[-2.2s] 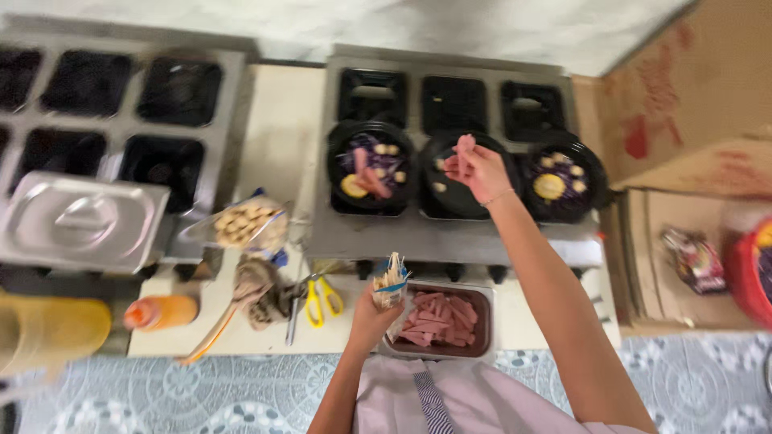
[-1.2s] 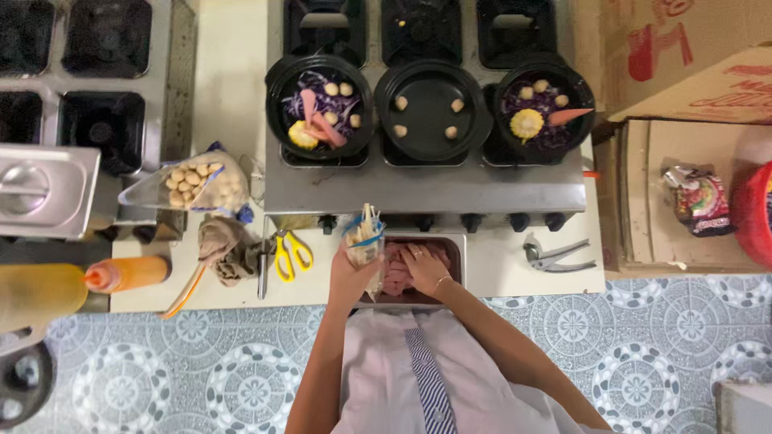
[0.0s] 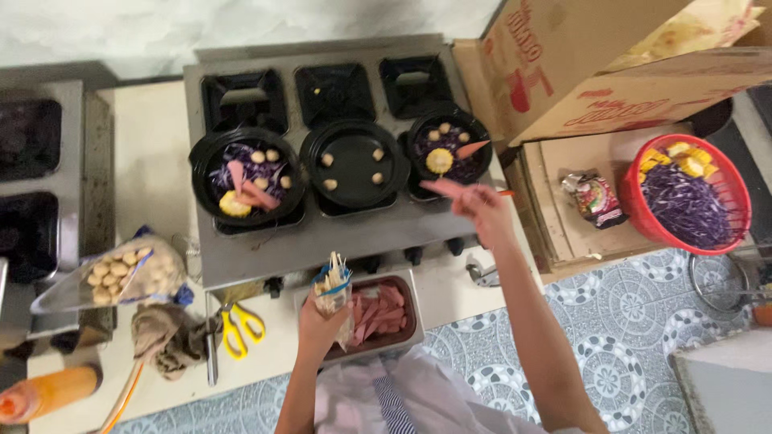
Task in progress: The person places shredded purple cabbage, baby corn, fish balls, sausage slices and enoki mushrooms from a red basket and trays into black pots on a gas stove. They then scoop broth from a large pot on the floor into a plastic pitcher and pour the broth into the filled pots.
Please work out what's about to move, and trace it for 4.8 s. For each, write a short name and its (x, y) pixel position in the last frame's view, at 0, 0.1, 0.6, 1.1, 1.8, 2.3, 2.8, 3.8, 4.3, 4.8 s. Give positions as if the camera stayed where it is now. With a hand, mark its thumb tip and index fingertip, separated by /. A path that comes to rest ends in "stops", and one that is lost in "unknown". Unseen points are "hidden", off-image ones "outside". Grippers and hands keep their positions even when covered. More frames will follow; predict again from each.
clear and blue enoki packet: (333, 293) (337, 291) (336, 287) (342, 290) (351, 302) (352, 306) (350, 306) (298, 321) (309, 314) (323, 324)
handful of pink sausage slices: (444, 189) (463, 167) stops
small enoki mushroom bunch: hidden hidden hidden hidden hidden (349, 289) (379, 287) (221, 172) stops
left hand: (350, 305)/(338, 286) (353, 304)/(341, 285) (353, 300)/(340, 282) (356, 302)/(344, 283) (355, 313)/(337, 296) (355, 322)/(340, 299) (354, 322)/(338, 295) (318, 334)/(291, 315) (331, 324)/(299, 298) (344, 341)/(320, 298)
right hand: (465, 196)/(462, 193) (477, 172)/(474, 168) (500, 149)/(493, 142) (499, 155)/(495, 146) (377, 297)/(367, 268) (363, 309)/(361, 301) (419, 272)/(415, 268) (291, 184)/(283, 172) (313, 319)/(304, 301) (329, 318)/(323, 312)

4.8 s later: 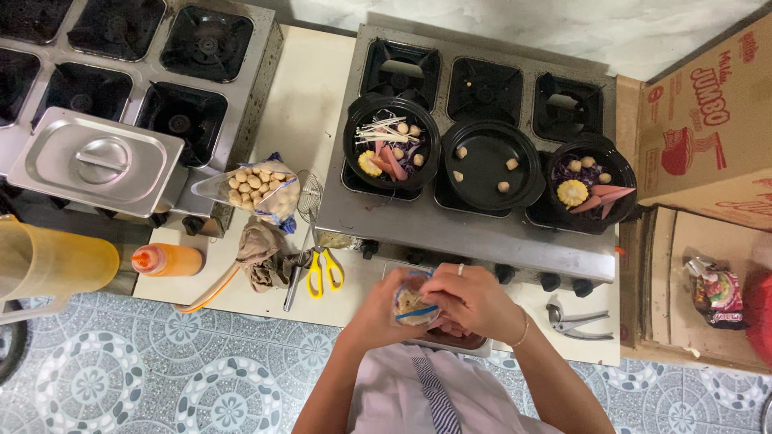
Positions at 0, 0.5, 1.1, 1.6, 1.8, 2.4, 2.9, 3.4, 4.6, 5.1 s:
clear and blue enoki packet: (414, 301) (411, 315) (422, 326) (423, 316) (421, 304) (412, 295) (415, 292) (418, 293) (416, 255) (412, 263)
large enoki mushroom bunch: hidden hidden (444, 321) (459, 306) (455, 296) (464, 280) (476, 278) (427, 290) (427, 242) (444, 251)
left hand: (428, 325)/(419, 277) (424, 344)/(420, 295) (441, 350)/(431, 298) (434, 336)/(426, 286) (430, 324)/(420, 280) (421, 317)/(411, 274) (424, 314)/(412, 270) (429, 310)/(414, 267) (429, 265)/(420, 215) (425, 268)/(423, 244)
right hand: (431, 299)/(427, 292) (447, 330)/(436, 296) (438, 341)/(436, 309) (447, 314)/(444, 301) (459, 301)/(458, 289) (483, 287)/(484, 278) (501, 282)/(503, 271) (430, 298)/(422, 282) (423, 244)/(423, 237) (452, 242)/(449, 239)

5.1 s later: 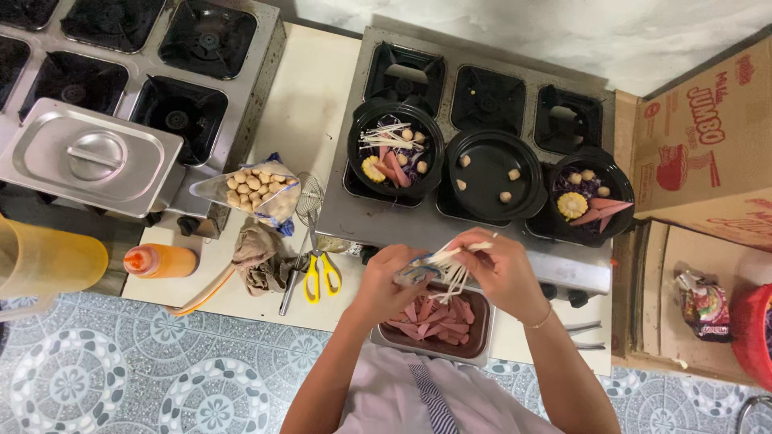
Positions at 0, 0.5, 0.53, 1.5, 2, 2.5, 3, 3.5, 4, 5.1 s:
clear and blue enoki packet: (415, 272) (390, 248) (388, 248) (360, 274) (402, 280) (503, 308) (529, 309) (556, 309) (555, 327) (542, 330)
large enoki mushroom bunch: (451, 263) (457, 194) (455, 183) (391, 133) stops
few enoki mushroom strands: hidden hidden hidden (449, 132) (559, 201) (561, 192) (571, 191) stops
left hand: (428, 278)/(427, 253) (404, 256)/(398, 243) (400, 255)/(395, 243) (371, 281)/(366, 266) (415, 293)/(414, 273) (517, 323)/(512, 295) (557, 331)/(598, 304) (562, 332)/(566, 258) (547, 338)/(568, 269) (543, 340)/(541, 322)
right hand: (457, 253)/(453, 250) (483, 183)/(478, 178) (483, 174)/(477, 169) (461, 123)/(455, 121) (576, 196)/(570, 195) (581, 191)/(584, 186) (617, 210)/(617, 205) (605, 306)/(605, 297) (570, 347)/(567, 320) (569, 337)/(572, 325)

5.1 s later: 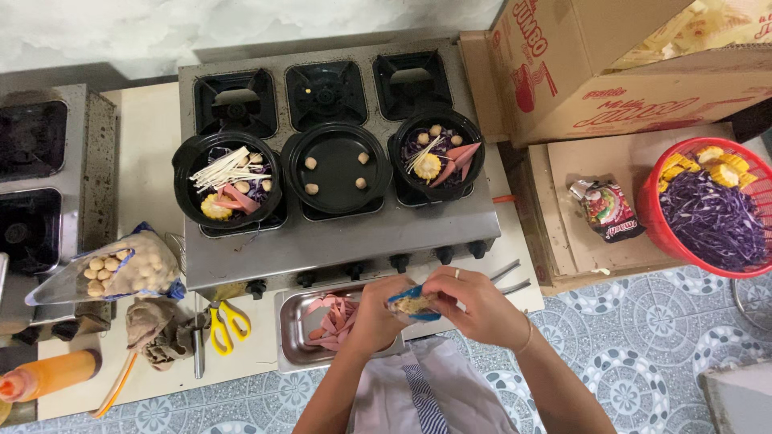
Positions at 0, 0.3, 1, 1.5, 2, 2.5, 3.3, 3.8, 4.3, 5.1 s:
clear and blue enoki packet: (411, 305) (410, 288) (421, 250) (409, 230) (392, 251) (394, 252) (395, 256) (394, 273) (410, 247) (411, 251)
enoki mushroom bunch: hidden (422, 284) (443, 239) (464, 146) (424, 146) stops
left hand: (424, 312)/(416, 296) (425, 298)/(414, 282) (427, 264)/(416, 246) (414, 241)/(408, 224) (399, 261)/(391, 249) (400, 264)/(391, 251) (419, 266)/(400, 237) (418, 293)/(408, 268) (426, 259)/(414, 248) (430, 253)/(427, 245)
right hand: (429, 304)/(427, 293) (432, 287)/(432, 278) (446, 235)/(448, 230) (481, 124)/(480, 131) (429, 136)/(432, 142) (430, 121)/(440, 141) (409, 266)/(404, 252) (414, 275)/(412, 268) (439, 220)/(434, 216) (433, 242)/(429, 240)

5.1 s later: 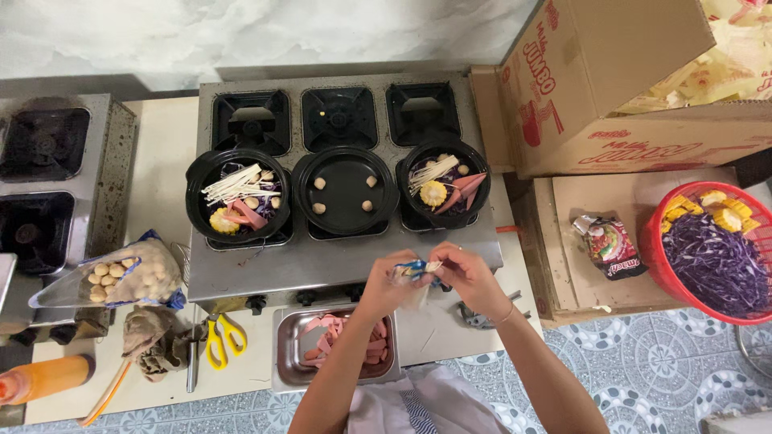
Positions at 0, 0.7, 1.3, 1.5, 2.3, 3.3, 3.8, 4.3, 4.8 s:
clear and blue enoki packet: (413, 276) (404, 262) (397, 275) (383, 282) (378, 289) (395, 325) stops
thin enoki mushroom bunch: (433, 266) (438, 257) (432, 173) stops
left hand: (432, 280)/(429, 272) (419, 257)/(417, 259) (405, 276)/(403, 271) (393, 282)/(390, 276) (404, 306)/(381, 269) (402, 332)/(391, 304) (401, 337)/(395, 314) stops
right hand: (435, 269)/(432, 267) (453, 256)/(453, 252) (448, 169)/(451, 157) (448, 178)/(439, 151) (402, 312)/(392, 292) (406, 309)/(404, 301) (406, 317)/(402, 309) (407, 319)/(401, 306) (411, 313)/(402, 306)

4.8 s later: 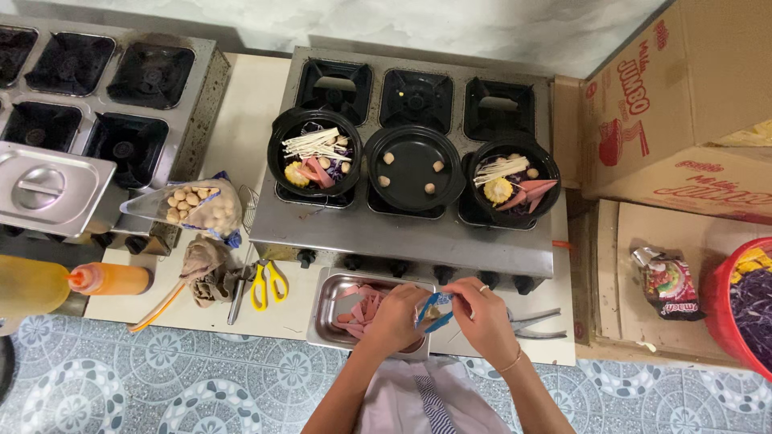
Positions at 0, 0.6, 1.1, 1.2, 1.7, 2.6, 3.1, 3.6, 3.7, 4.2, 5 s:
clear and blue enoki packet: (435, 311) (433, 311) (406, 305) (407, 305) (420, 322) (362, 320) (373, 314) stops
small enoki mushroom bunch: (316, 148) (316, 148) (316, 148) (316, 148) (316, 148) (335, 149) (333, 143) (336, 145) (337, 146) (330, 144) hidden
large enoki mushroom bunch: (311, 141) (311, 141) (311, 141) (311, 141) (311, 141) (327, 139) (323, 132) (326, 134) (326, 134) (330, 140) (324, 133)
left hand: (433, 322)/(432, 299) (433, 320)/(430, 298) (404, 315)/(399, 298) (404, 311)/(398, 298) (410, 319)/(401, 300) (332, 167)/(330, 162) (323, 151)/(319, 146) (339, 172)/(341, 168) (341, 174)/(341, 169) (334, 167)/(330, 162) (346, 151)/(350, 149)
right hand: (455, 299)/(448, 290) (453, 298)/(446, 288) (452, 303)/(449, 293) (453, 304)/(449, 293) (432, 319)/(429, 309) (370, 309)/(367, 294) (359, 212)/(357, 206) (365, 186)/(365, 179) (366, 184)/(366, 178) (361, 164)/(364, 155) (358, 176)/(360, 168)

